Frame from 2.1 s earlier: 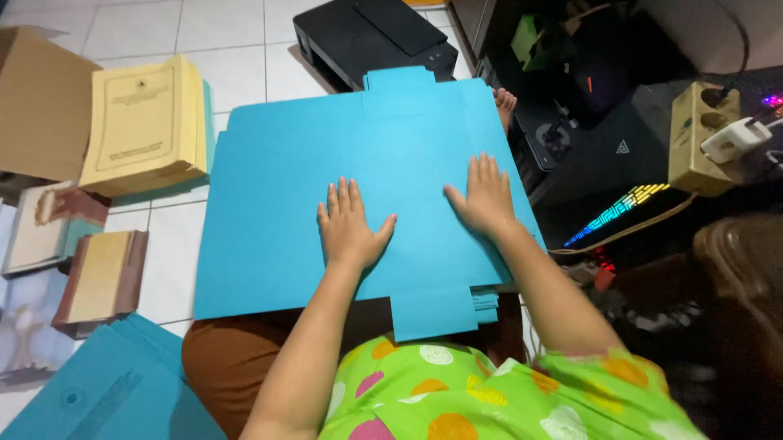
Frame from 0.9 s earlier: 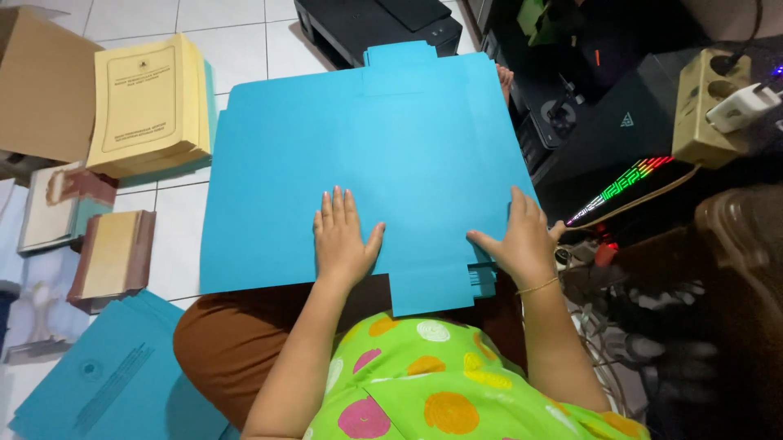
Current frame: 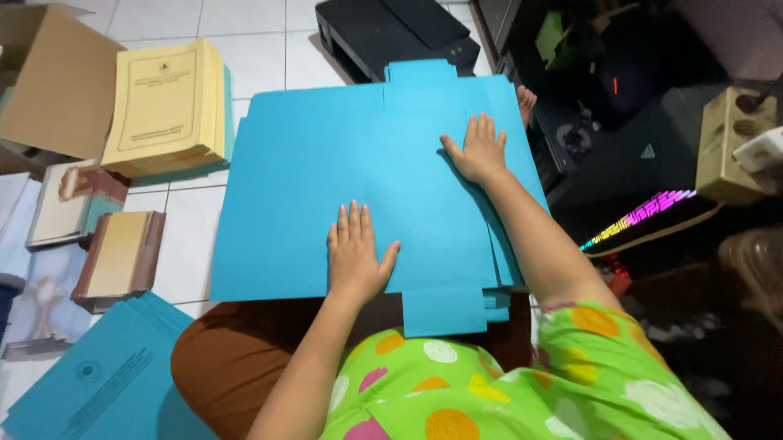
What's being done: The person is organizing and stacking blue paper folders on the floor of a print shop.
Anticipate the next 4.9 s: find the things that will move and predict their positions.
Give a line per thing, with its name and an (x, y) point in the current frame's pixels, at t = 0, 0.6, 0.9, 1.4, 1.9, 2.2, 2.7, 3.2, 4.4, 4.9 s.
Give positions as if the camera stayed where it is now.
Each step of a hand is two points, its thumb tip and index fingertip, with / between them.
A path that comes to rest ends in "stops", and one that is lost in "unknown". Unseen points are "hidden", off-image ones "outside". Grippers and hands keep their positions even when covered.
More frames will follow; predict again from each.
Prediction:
blue paper folder: (367, 193) (356, 196) (358, 197) (365, 194) (359, 187) (358, 189) (361, 188) (356, 225) (353, 235) (350, 232)
left hand: (396, 244)/(363, 210) (394, 245)/(358, 212) (407, 178)/(373, 146) (393, 213)/(365, 179) (387, 212)/(359, 180) (387, 213)/(359, 180) (383, 213)/(359, 180) (381, 241)/(354, 208) (458, 150)/(443, 127) (378, 158)/(349, 140)
right hand: (443, 136)/(474, 120) (451, 262)/(486, 228) (452, 280)/(486, 239) (462, 264)/(492, 225) (487, 323)/(496, 262) (466, 259)/(493, 226) (374, 251)/(388, 219) (439, 277)/(472, 219) (441, 271)/(479, 222) (438, 270)/(477, 220)

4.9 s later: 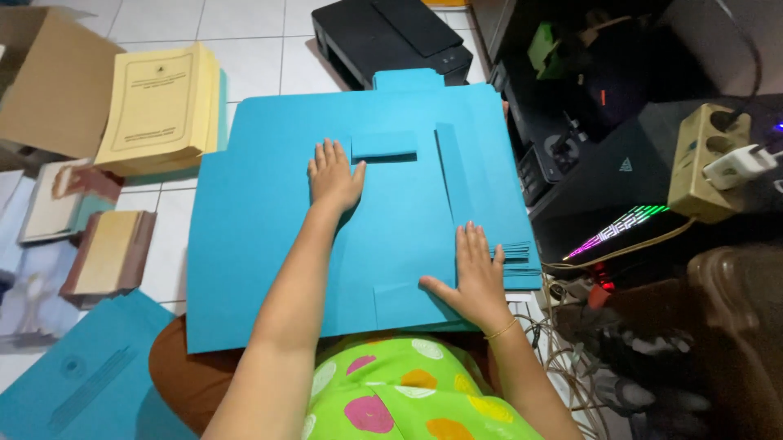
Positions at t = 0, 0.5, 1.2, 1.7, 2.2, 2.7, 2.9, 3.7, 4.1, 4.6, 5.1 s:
blue paper folder: (333, 238) (328, 228) (328, 226) (407, 212) (399, 208) (401, 210) (399, 212) (398, 214) (400, 217) (397, 217) (403, 214)
left hand: (363, 164)/(335, 146) (154, 278)/(166, 291) (50, 264)/(154, 187) (398, 251)/(385, 206) (400, 248)/(382, 205) (398, 252)/(381, 208) (398, 251)/(383, 209) (379, 239)/(375, 207) stops
right hand: (419, 278)/(460, 228) (417, 280)/(458, 229) (420, 277)/(460, 227) (503, 233)/(476, 208) (419, 216)/(434, 170) (423, 135)/(448, 115) (428, 185)/(448, 159) (382, 177)/(377, 150) (427, 168)/(448, 147) (401, 297)/(409, 259) (395, 147)/(402, 123)

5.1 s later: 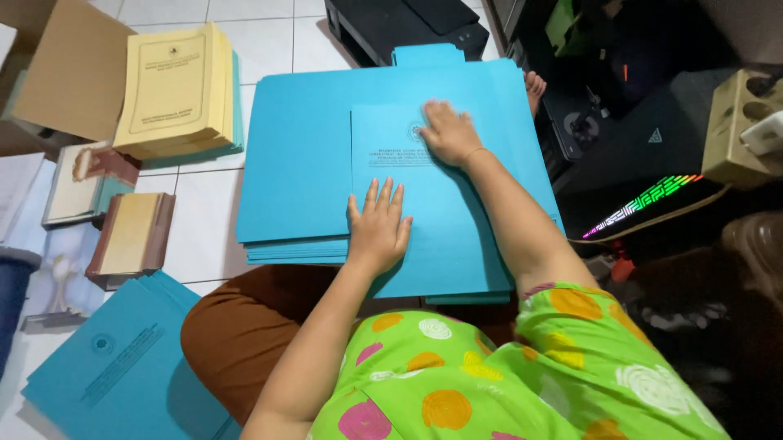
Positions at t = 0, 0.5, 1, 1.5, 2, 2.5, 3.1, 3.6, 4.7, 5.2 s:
blue paper folder: (428, 196) (425, 201) (425, 207) (426, 203) (431, 207) (424, 201) (428, 206) (430, 209) (428, 204) (335, 244)
left hand: (409, 218)/(401, 186) (410, 218)/(402, 187) (457, 198)/(433, 163) (392, 150)/(363, 127) (424, 273)/(402, 229) (447, 168)/(441, 138) (399, 219)/(373, 189) (455, 273)/(459, 232) (382, 262)/(361, 233) (309, 305)/(296, 277)
right hand: (419, 129)/(425, 105) (460, 203)/(469, 176) (460, 268)/(464, 232) (458, 266)/(464, 230) (461, 263)/(466, 230) (459, 264)/(464, 230) (461, 265)/(464, 232) (462, 268)/(468, 235) (465, 259)/(472, 224) (422, 273)/(436, 228)

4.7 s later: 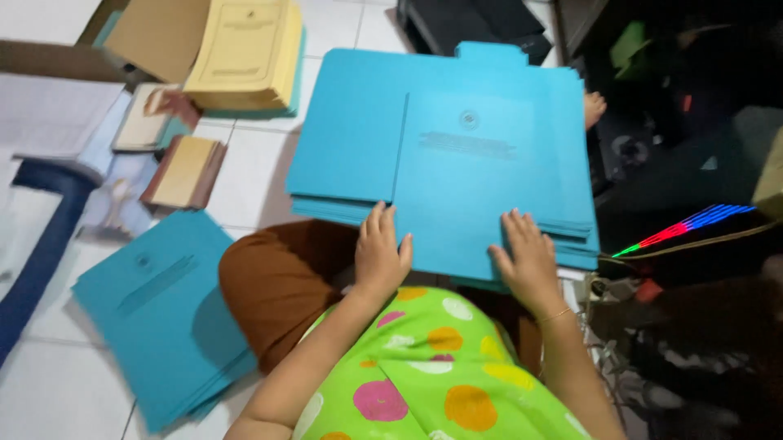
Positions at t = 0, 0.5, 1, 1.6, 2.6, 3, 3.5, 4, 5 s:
blue paper folder: (465, 183) (386, 199) (127, 306) (174, 317) (169, 297) stops
blue paper folder: (385, 132) (385, 132) (385, 132) (385, 132) (439, 152) (432, 156) (427, 155) (423, 160) (422, 153)
left hand: (408, 238)/(392, 208) (332, 269)/(324, 241) (99, 410)/(71, 398) (184, 330)/(149, 328) (455, 202)/(434, 163) (453, 211)/(434, 171) (452, 215)/(431, 172) (454, 152)/(425, 120) (443, 195)/(417, 159)
right hand: (490, 249)/(502, 216) (448, 249)/(467, 209) (197, 313)/(214, 298) (255, 298)/(258, 287) (501, 214)/(534, 197) (500, 155)/(530, 140) (507, 144)/(539, 127) (515, 222)/(547, 202) (556, 175)/(567, 157)

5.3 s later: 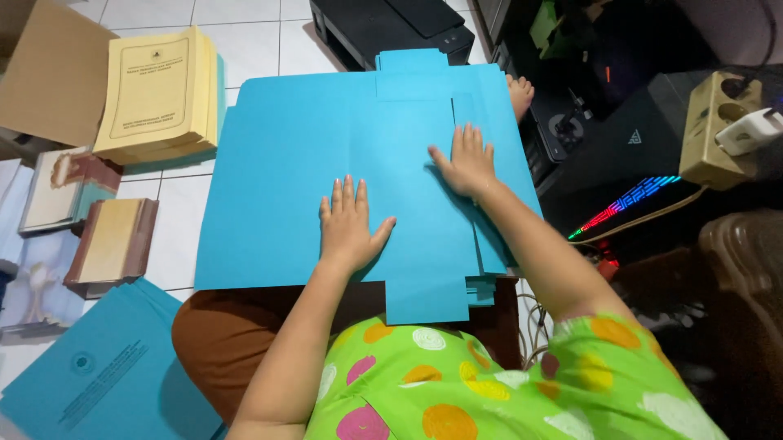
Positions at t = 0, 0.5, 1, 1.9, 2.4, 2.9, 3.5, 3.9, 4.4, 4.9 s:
blue paper folder: (349, 181) (346, 181) (340, 188) (351, 188) (349, 188) (351, 191) (340, 229) (334, 223) (338, 225) (330, 220)
left hand: (393, 219)/(361, 185) (392, 221)/(359, 186) (389, 137)/(358, 112) (372, 217)/(340, 185) unknown
right hand: (431, 145)/(457, 128) (443, 183)/(478, 162) (448, 235)/(477, 210) (459, 321)/(481, 255) (435, 239)/(464, 211) (376, 241)/(390, 209) (436, 249)/(463, 212) (431, 250)/(459, 215) stops

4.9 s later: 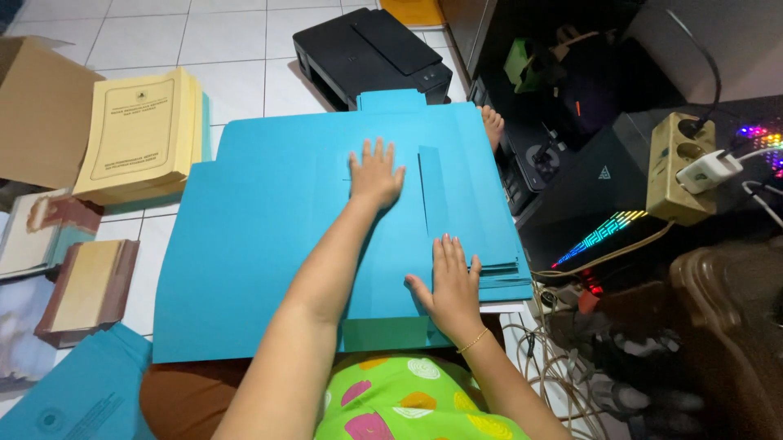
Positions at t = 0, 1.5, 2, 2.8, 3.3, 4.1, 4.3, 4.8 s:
blue paper folder: (308, 251) (316, 252) (308, 234) (318, 241) (337, 239) (375, 228) (376, 233) (364, 228)
left hand: (401, 169)/(390, 149) (393, 241)/(377, 198) (387, 232)/(382, 192) (192, 285)/(147, 291) (162, 266)/(225, 238) (373, 237)/(347, 194) (374, 231)/(346, 195) (365, 229)/(338, 195)
right hand: (408, 277)/(436, 243) (413, 276)/(440, 241) (418, 265)/(442, 232) (415, 266)/(440, 236) (418, 240)/(432, 227) (350, 186)/(364, 161) (366, 165)/(379, 139) (412, 273)/(424, 240)

